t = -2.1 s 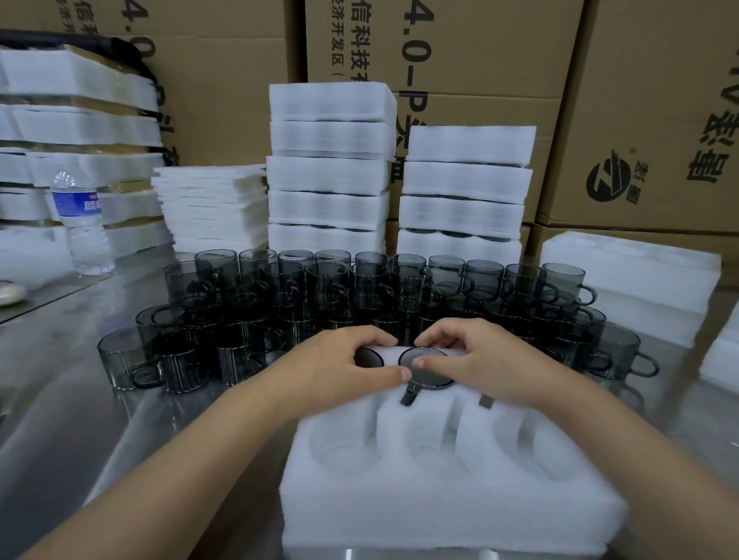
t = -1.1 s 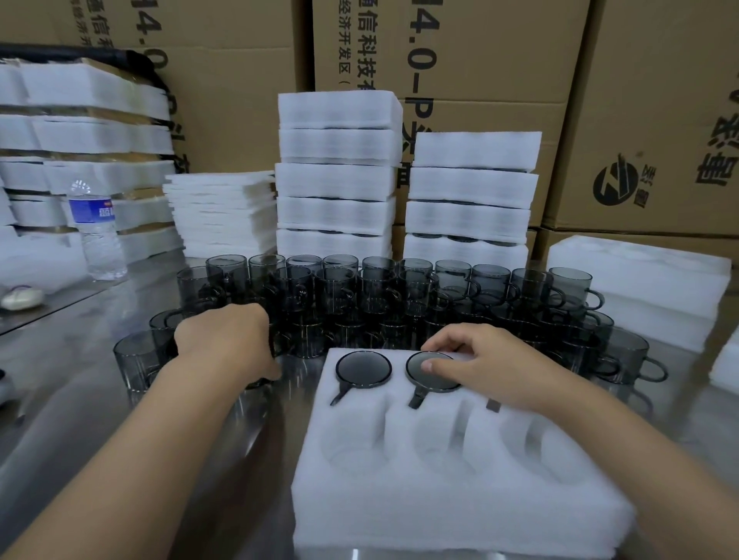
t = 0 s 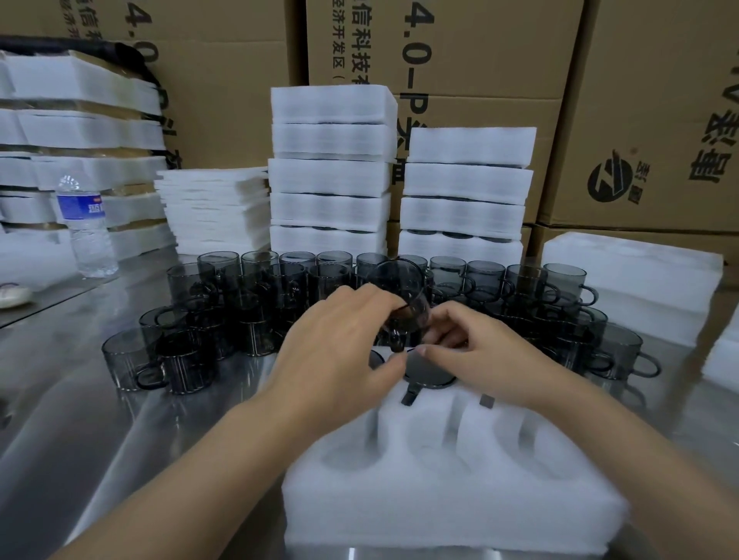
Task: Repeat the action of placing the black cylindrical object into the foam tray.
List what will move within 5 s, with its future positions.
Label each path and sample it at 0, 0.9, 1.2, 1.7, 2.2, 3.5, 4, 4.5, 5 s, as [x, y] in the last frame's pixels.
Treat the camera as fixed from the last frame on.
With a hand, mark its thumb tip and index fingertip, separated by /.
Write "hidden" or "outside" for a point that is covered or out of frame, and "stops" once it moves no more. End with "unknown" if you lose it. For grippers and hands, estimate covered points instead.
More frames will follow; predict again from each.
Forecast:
smoky black glass mug: [398, 300] [441, 300] [438, 304] [430, 318] [435, 320] [501, 355] [500, 364] [501, 363] [491, 378]
left hand: [402, 351]/[402, 315] [416, 360]/[408, 265] [421, 367]/[391, 382] [406, 354]/[395, 371] [411, 362]/[404, 362] [412, 362]/[417, 338] stops
right hand: [413, 344]/[413, 323] [418, 335]/[429, 272] [418, 338]/[426, 277] [415, 351]/[417, 291] [414, 356]/[417, 298] [512, 366]/[467, 330] [511, 398]/[463, 351] [467, 283]/[451, 306] [442, 312]/[422, 342]

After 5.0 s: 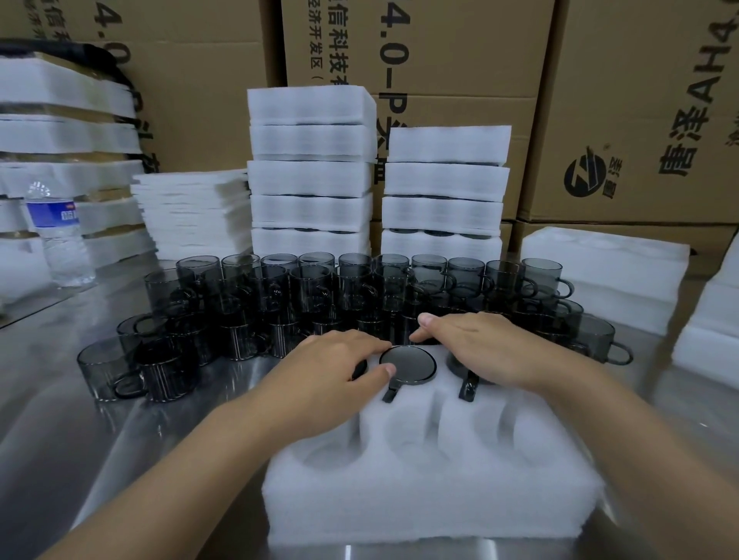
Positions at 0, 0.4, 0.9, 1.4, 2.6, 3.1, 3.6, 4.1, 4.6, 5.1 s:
smoky black glass mug: [166, 371] [166, 371] [166, 371] [176, 380] [326, 290] [374, 304] [389, 303] [390, 306] stops
left hand: [394, 360]/[398, 335] [394, 360]/[398, 334] [387, 339]/[385, 353] [224, 353]/[187, 348] [310, 313]/[297, 324] [344, 336]/[342, 351] [374, 320]/[345, 294] [386, 336]/[371, 300] stops
right hand: [422, 309]/[404, 339] [403, 340]/[396, 352] [399, 347]/[392, 346] [398, 345]/[391, 349] [405, 311]/[396, 334] [395, 289]/[388, 298] [407, 290]/[402, 299] [408, 316]/[398, 299] [413, 318]/[401, 301] [413, 320]/[399, 305]

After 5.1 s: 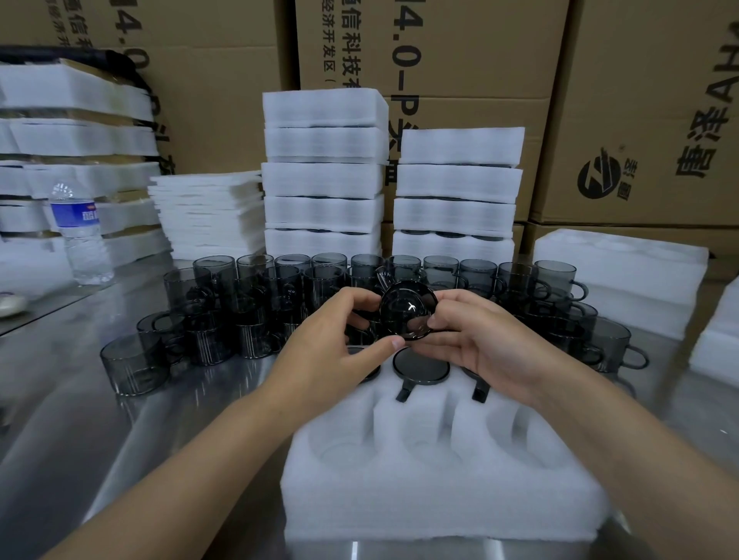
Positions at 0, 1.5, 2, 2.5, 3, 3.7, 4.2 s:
smoky black glass mug: [406, 311] [392, 284] [336, 402] [343, 416] [345, 418] [346, 430] [346, 431]
left hand: [401, 340]/[386, 300] [361, 284]/[384, 270] [323, 369]/[334, 374] [345, 376]/[349, 384] [347, 377]/[318, 389] [329, 416]/[278, 403] [265, 349]/[206, 357]
right hand: [426, 320]/[412, 306] [408, 304]/[400, 264] [343, 443]/[363, 378] [378, 303]/[391, 379] [388, 302]/[390, 380] [338, 416]/[354, 356] [337, 418]/[347, 352]

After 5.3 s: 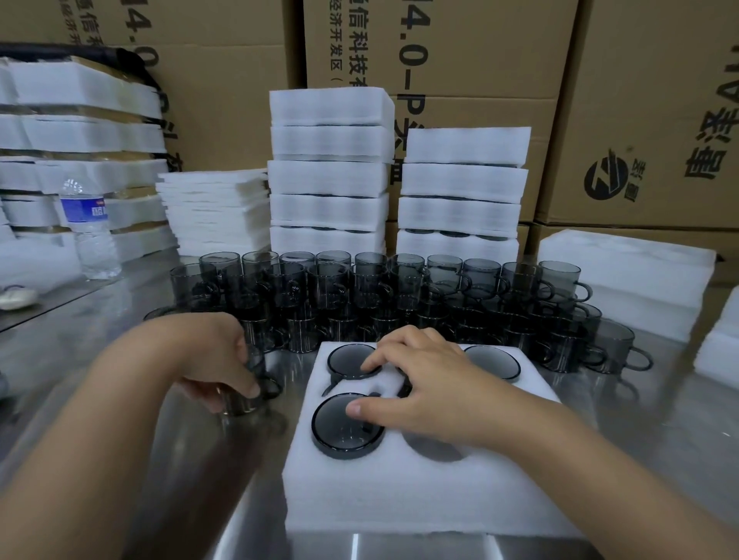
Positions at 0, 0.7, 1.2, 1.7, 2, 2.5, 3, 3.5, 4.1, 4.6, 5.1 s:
smoky black glass mug: [244, 384] [338, 312] [392, 301] [392, 314] [391, 312] [396, 310] [410, 326] [398, 323] [396, 324] [438, 395] [438, 414]
left hand: [253, 389]/[237, 372] [349, 314]/[327, 319] [399, 329]/[391, 308] [409, 357]/[386, 265] [411, 354]/[392, 275] [408, 354]/[401, 283] [401, 363]/[411, 287] [416, 373]/[384, 314] [414, 374]/[375, 320] [404, 334]/[396, 351] [416, 370]/[424, 346]
right hand: [343, 407]/[349, 365] [371, 322]/[368, 359] [406, 280]/[401, 300] [403, 296]/[402, 287] [406, 290]/[401, 289] [410, 287]/[402, 295] [404, 288]/[407, 282] [425, 269]/[410, 288] [392, 309]/[394, 296] [417, 365]/[423, 361] [417, 380]/[425, 379]

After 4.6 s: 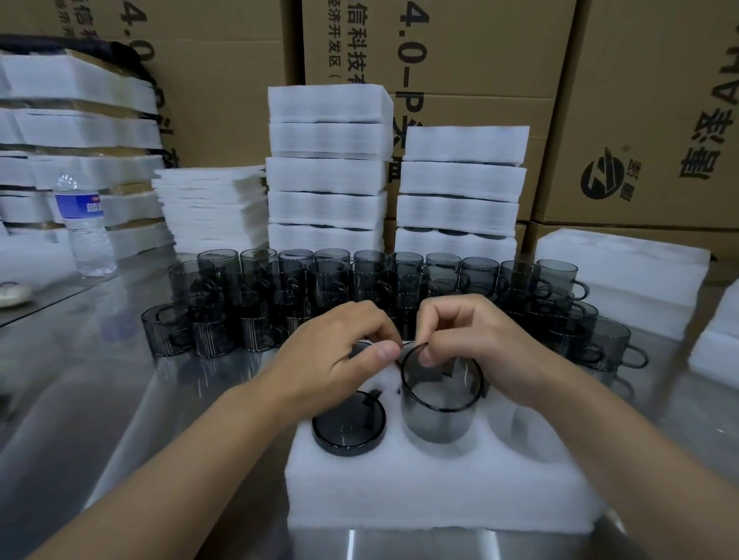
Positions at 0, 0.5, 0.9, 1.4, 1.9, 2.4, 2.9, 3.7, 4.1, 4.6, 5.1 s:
smoky black glass mug: [441, 393] [441, 411] [439, 415] [438, 426] [438, 429] [438, 423] stops
smoky black glass mug: hidden hidden hidden hidden hidden hidden [428, 323] [434, 275] [426, 300] [428, 306] [422, 320]
left hand: [407, 332]/[397, 348] [418, 368]/[425, 344] [423, 376]/[424, 357] [424, 404]/[421, 366] [424, 389]/[418, 366] [424, 394]/[418, 350] [421, 394]/[418, 350] [421, 383]/[419, 351] [406, 341]/[398, 279] [405, 346]/[405, 275] [396, 350]/[407, 274]
right hand: [418, 363]/[424, 359] [418, 377]/[426, 376] [405, 335]/[394, 348] [404, 355]/[399, 356] [400, 354]/[400, 354] [420, 309]/[413, 303] [425, 299]/[415, 262] [446, 278]/[444, 286] [443, 313]/[439, 316] [431, 343]/[448, 268] [430, 354]/[431, 277]

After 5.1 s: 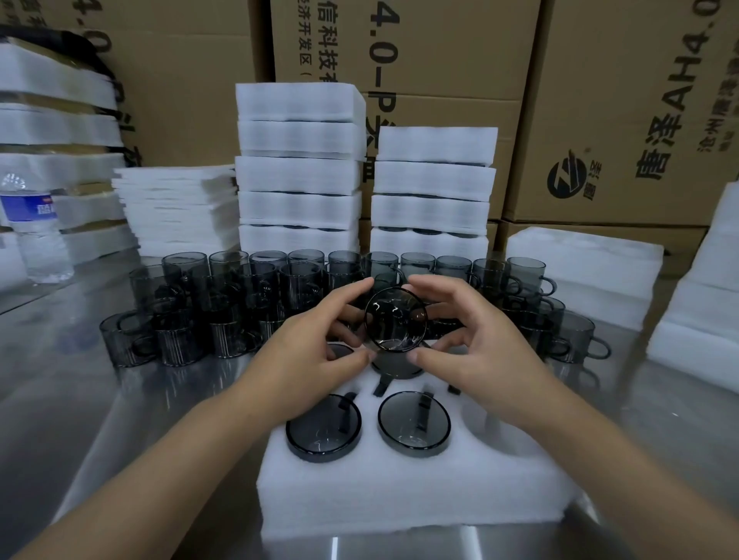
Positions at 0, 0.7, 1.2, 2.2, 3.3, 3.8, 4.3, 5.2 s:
smoky black glass mug: [396, 320] [398, 324] [398, 325] [402, 328] [461, 337] [506, 402] [504, 406] [502, 408]
left hand: [371, 351]/[380, 274] [366, 352]/[386, 284] [365, 352]/[387, 285] [395, 369]/[396, 293] [393, 371]/[389, 306] [384, 362]/[390, 324] [384, 360]/[390, 332] [415, 370]/[427, 347]
right hand: [404, 354]/[403, 277] [399, 358]/[396, 281] [399, 363]/[395, 287] [390, 365]/[402, 276] [476, 355]/[456, 312] [539, 437]/[477, 370] [540, 447]/[482, 374] [519, 333]/[493, 345]

